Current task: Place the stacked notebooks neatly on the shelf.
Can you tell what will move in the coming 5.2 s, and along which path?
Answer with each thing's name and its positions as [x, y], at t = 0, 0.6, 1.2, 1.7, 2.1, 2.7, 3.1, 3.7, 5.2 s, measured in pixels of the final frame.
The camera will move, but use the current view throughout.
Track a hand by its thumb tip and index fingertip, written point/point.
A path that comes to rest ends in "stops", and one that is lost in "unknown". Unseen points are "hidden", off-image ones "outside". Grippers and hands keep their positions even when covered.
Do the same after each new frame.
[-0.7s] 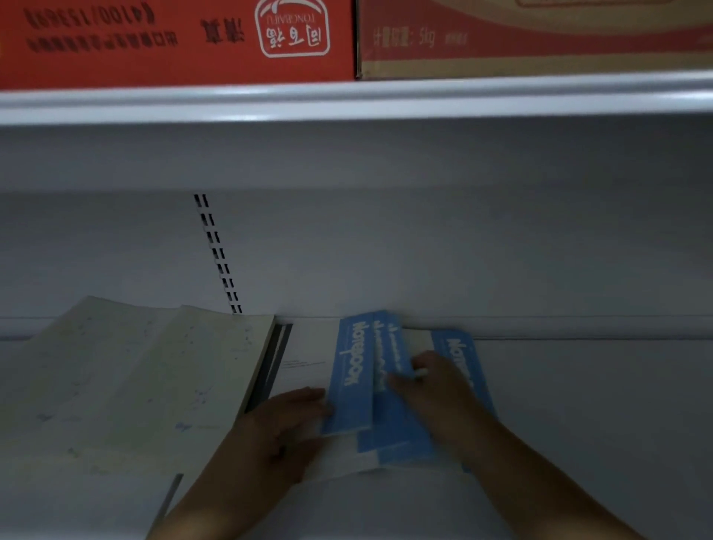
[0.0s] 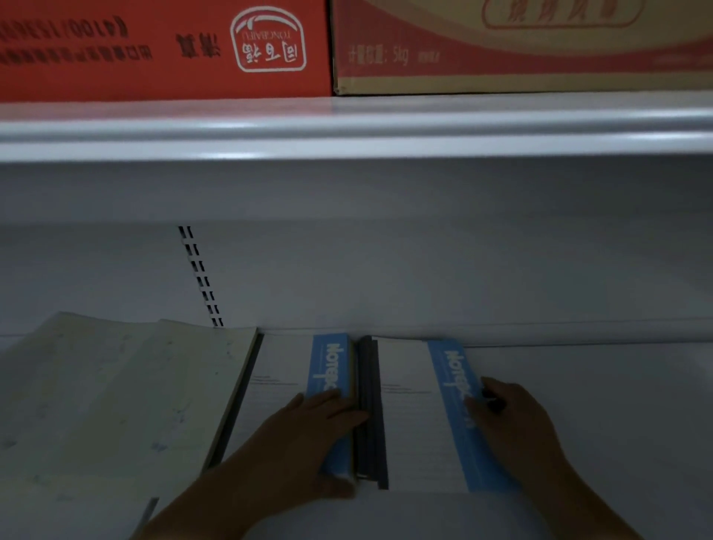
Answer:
stack of white notebooks with blue stripe: [429, 412] [406, 404] [412, 402] [412, 401] [407, 402] [405, 403] [402, 406] [406, 403] [411, 396]
left hand: [360, 487]/[370, 399] [356, 483]/[340, 384] [440, 486]/[418, 392] [435, 481]/[453, 423] [298, 449]/[331, 409] [372, 484]/[358, 395] [359, 469]/[351, 385] [331, 486]/[341, 413] [309, 479]/[304, 405]
right hand: [466, 396]/[478, 379] [450, 396]/[436, 372] [443, 411]/[441, 381] [460, 386]/[447, 375] [435, 414]/[434, 382] [435, 414]/[444, 378] [429, 500]/[433, 391] [430, 476]/[444, 393] [449, 452]/[455, 405]

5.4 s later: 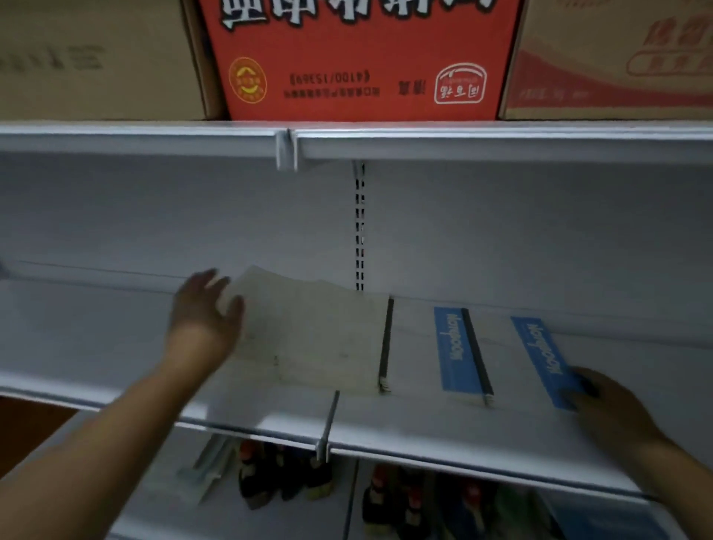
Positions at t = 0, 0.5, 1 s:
left hand: [238, 291]/[227, 283] [199, 317]/[206, 334] [186, 310]/[176, 290]
right hand: [563, 391]/[564, 374] [544, 396]/[561, 390] [529, 395]/[558, 360]

